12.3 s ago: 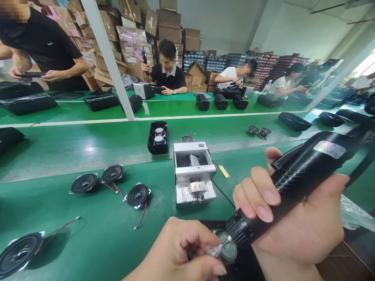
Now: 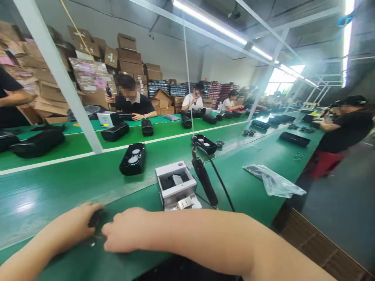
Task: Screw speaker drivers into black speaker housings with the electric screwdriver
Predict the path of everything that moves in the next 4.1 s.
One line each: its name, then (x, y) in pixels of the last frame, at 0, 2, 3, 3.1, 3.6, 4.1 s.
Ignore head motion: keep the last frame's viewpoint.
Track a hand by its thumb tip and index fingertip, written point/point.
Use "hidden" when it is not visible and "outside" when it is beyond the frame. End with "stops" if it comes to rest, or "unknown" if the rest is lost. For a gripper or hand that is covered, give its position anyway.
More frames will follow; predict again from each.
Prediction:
round speaker driver with red wire: (96, 218) outside outside stops
left hand: (94, 227)/(103, 216) outside outside outside outside outside
right hand: (113, 260)/(110, 247) (219, 262)/outside outside outside outside outside

